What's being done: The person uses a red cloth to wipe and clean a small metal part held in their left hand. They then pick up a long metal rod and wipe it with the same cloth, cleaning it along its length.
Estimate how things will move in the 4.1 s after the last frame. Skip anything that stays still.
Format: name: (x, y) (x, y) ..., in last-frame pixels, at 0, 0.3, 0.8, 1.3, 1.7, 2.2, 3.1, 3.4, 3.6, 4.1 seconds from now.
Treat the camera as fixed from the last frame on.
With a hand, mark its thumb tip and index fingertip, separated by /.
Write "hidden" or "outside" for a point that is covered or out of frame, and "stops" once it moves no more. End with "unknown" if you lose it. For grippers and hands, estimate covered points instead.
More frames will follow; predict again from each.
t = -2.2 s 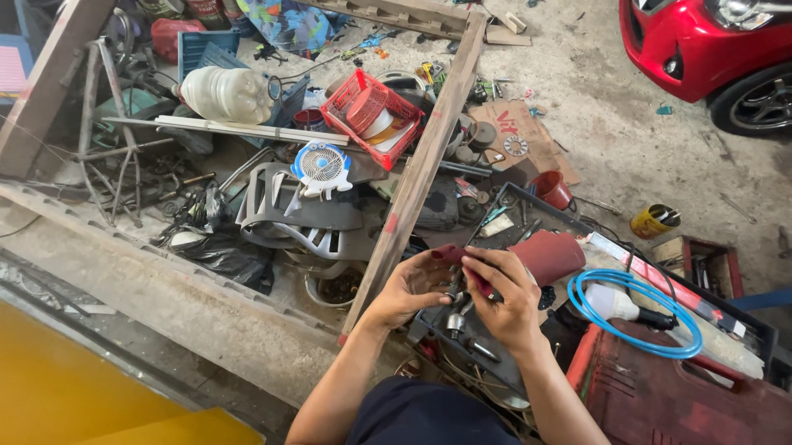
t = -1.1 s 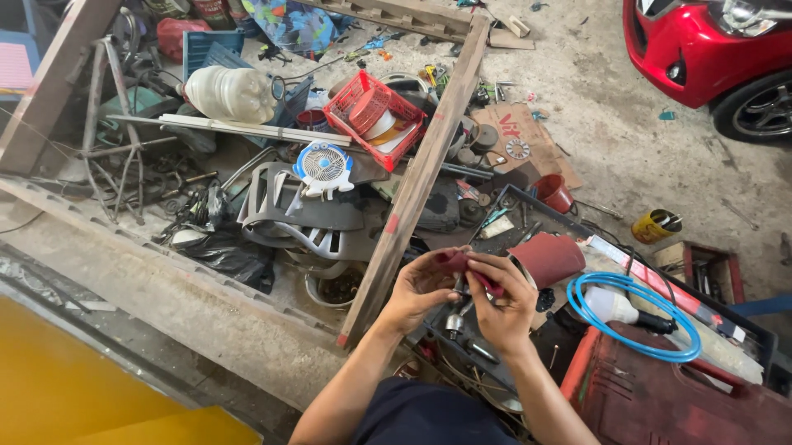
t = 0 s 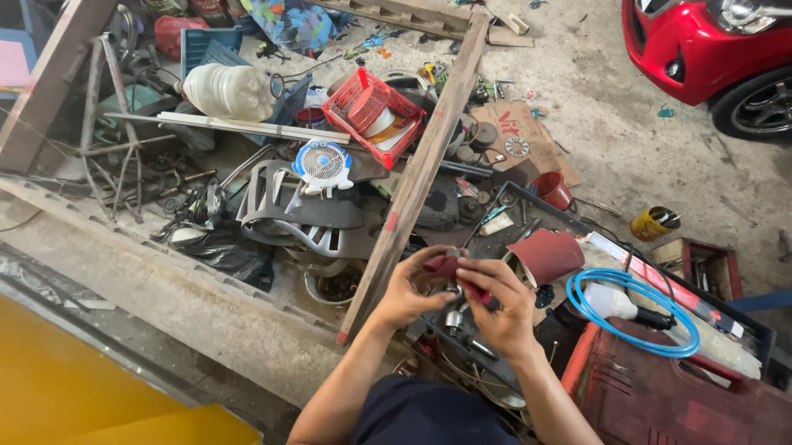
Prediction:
dark red cloth: (455, 273) (454, 289) (461, 284) (461, 273) (467, 281) (462, 267) (461, 266) (457, 268) (455, 266) (439, 295)
small dark metal part: (454, 269) (452, 261) (458, 267) (452, 288) (455, 294) (452, 285) (452, 289) (450, 288) (437, 279) (443, 263)
left hand: (452, 301)/(450, 249) (447, 301)/(451, 249) (453, 309)/(460, 256) (448, 303)/(451, 256) (450, 311)/(460, 261) (447, 301)/(454, 257) (445, 299)/(451, 263) (438, 270)/(449, 254) (433, 267)/(446, 251) (429, 260)/(450, 245)
right hand: (463, 286)/(461, 270) (464, 300)/(460, 283) (469, 295)/(468, 277) (464, 281)/(469, 265) (469, 288)/(465, 266) (471, 277)/(466, 255) (470, 275)/(466, 253) (467, 280)/(463, 259) (464, 280)/(460, 259) (447, 316)/(435, 287)

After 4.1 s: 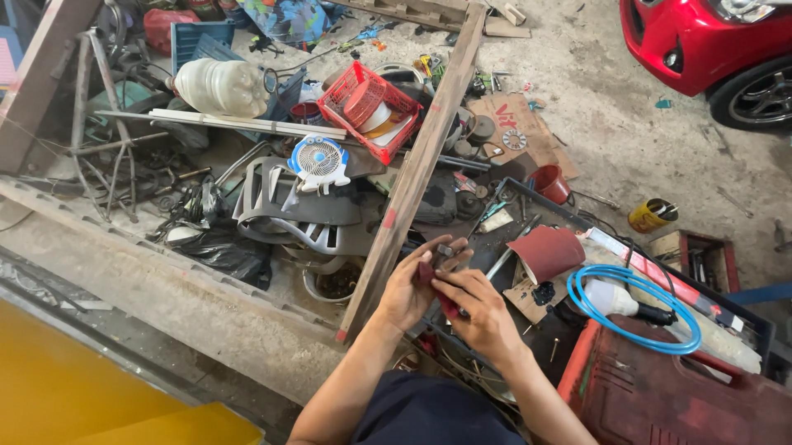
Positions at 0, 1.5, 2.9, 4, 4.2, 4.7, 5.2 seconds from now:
dark red cloth: (438, 288) (455, 264) (490, 325) (485, 307) (487, 307) (497, 287) (499, 281)
small dark metal part: (442, 256) (448, 279) hidden hidden hidden hidden hidden
long metal rod with socket head: (502, 258) (502, 258) (502, 258) (502, 258) (499, 256) (496, 269) (490, 307)
left hand: (427, 253)/(449, 238) (444, 260)/(458, 256) (484, 307)/(479, 299) (456, 336)/(467, 309) (454, 338)/(465, 316) (469, 321)/(476, 301) (481, 312)/(494, 299)
right hand: (446, 310)/(434, 280) (467, 276)/(464, 254) (485, 330)/(483, 316) (485, 315)/(483, 297) (489, 314)/(487, 299) (500, 291)/(498, 278) (516, 273)/(507, 268)

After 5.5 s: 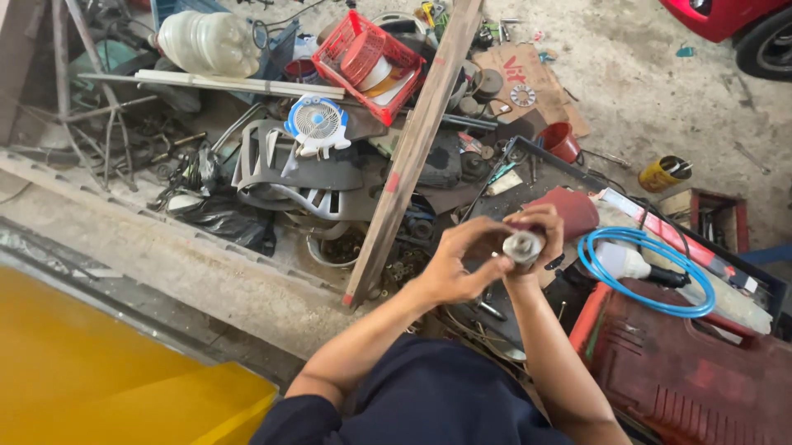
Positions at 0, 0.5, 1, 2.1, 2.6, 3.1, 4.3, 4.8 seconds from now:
dark red cloth: (522, 229) (484, 149) (408, 184) (375, 102) (379, 282) (374, 183) (365, 121) (375, 279)
long metal rod with socket head: (519, 250) (462, 185) (426, 205) (405, 178) (388, 163) (406, 191) (393, 189) (375, 194)
left hand: (508, 263)/(512, 235) (434, 128)/(473, 89) (427, 71)/(485, 98) (392, 33)/(437, 40) (338, 20)/(364, 40) (375, 25)/(397, 47) (349, 49)/(391, 40) (336, 77)/(358, 69)
right hand: (504, 256)/(526, 219) (502, 169)/(492, 155) (431, 192)/(419, 175) (416, 105)/(396, 102) (431, 294)/(400, 283) (412, 183)/(386, 179) (388, 123)/(357, 112) (402, 274)/(377, 273)

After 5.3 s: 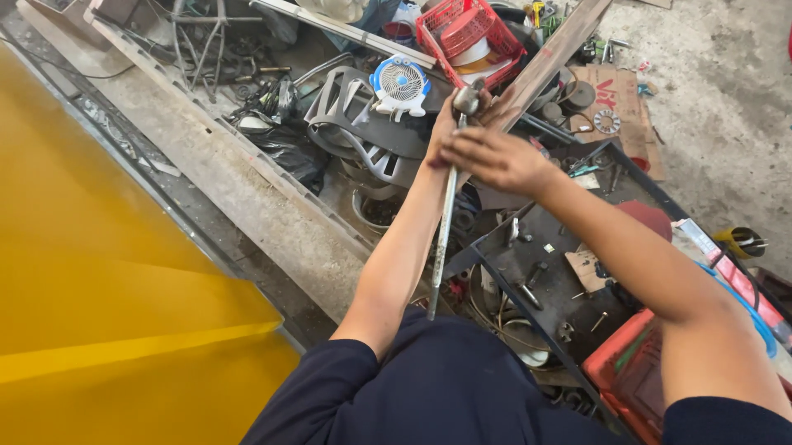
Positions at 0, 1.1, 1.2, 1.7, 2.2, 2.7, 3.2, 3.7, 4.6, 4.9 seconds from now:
dark red cloth: (438, 158) hidden hidden (513, 84) (519, 84) hidden hidden hidden hidden hidden
long metal rod with socket head: (449, 201) (477, 192) (476, 195) (494, 165) (492, 183) (481, 199) (465, 205) (459, 219) (430, 209) (434, 226)
left hand: (456, 86)/(481, 82) (448, 93)/(461, 74) (458, 91)/(464, 72) (468, 206)/(476, 228) (468, 224)/(470, 252) (462, 233)/(451, 238) (445, 242)/(448, 269) (432, 250)/(430, 275) (415, 243)/(423, 267) (420, 256)/(427, 278)
right hand: (468, 167)/(442, 158) (464, 117)/(463, 119) (469, 116)/(464, 122) (560, 70)/(518, 74) (553, 63)/(528, 80) (520, 105)/(556, 85) (501, 126)/(488, 107) (463, 152)/(487, 162) (415, 179)/(435, 161) (417, 177)/(444, 165)

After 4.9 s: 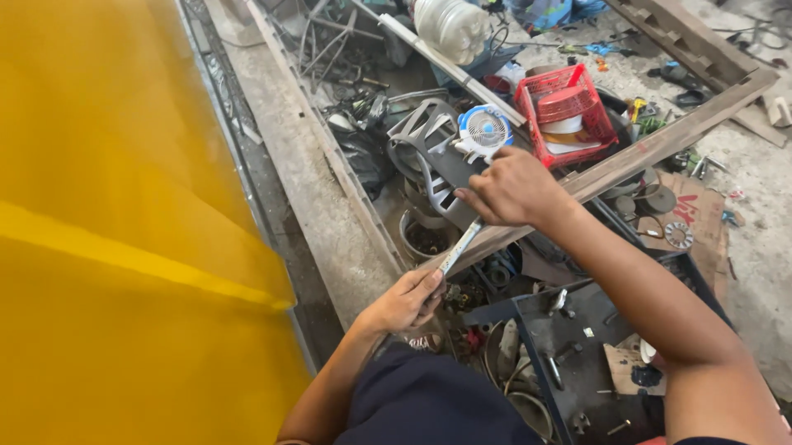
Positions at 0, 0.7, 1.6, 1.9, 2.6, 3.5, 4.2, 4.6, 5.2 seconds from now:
dark red cloth: hidden hidden (423, 191) (424, 203) (417, 251) (640, 150) (560, 151) (535, 124) (455, 159)
long metal rod with socket head: (460, 247) (429, 249) (420, 261) (437, 277) (419, 203) (530, 233) (479, 246) (480, 211) (446, 175)
left hand: (437, 271)/(436, 295) (417, 281)/(427, 305) (402, 279)/(427, 306) (383, 178)/(413, 150) (411, 72)/(423, 82) (432, 291)/(431, 314) (420, 299)/(409, 335) (417, 291)/(423, 318) (402, 269)/(416, 315)
right hand: (461, 196)/(490, 195) (429, 176)/(426, 148) (439, 179)/(411, 185) (445, 188)/(421, 200) (425, 239)/(406, 251) (691, 170)/(637, 139) (587, 137)/(546, 160) (545, 106)/(506, 138) (454, 142)/(436, 145)

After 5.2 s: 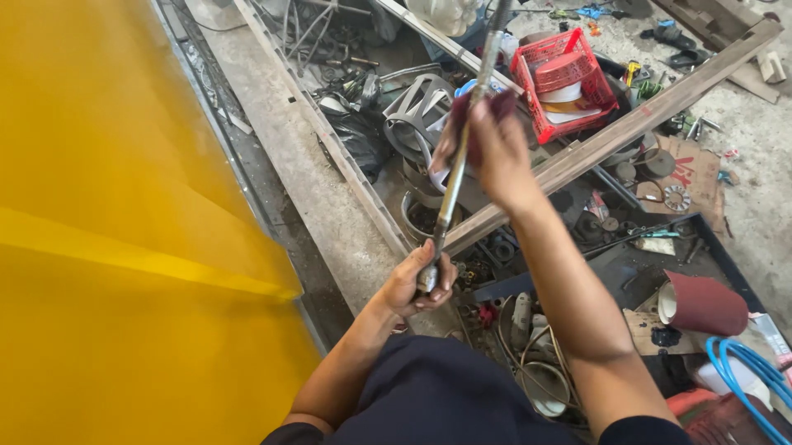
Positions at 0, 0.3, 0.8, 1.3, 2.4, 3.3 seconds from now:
dark red cloth: (480, 121) (538, 72) (464, 242) (548, 64) hidden hidden
long metal rod with socket head: (464, 142) (493, 152) (506, 147) (505, 154) (488, 156) (449, 195)
left hand: (424, 241)/(441, 286) (442, 251)/(456, 290) (456, 256)/(476, 266) (445, 263)/(456, 276) (443, 252)/(457, 266) (435, 249)/(439, 260)
right hand: (481, 103)/(459, 108) (528, 81)/(548, 24) (461, 241)/(461, 219) (541, 92)/(532, 55) (504, 113)/(487, 96) (452, 176)/(444, 158)

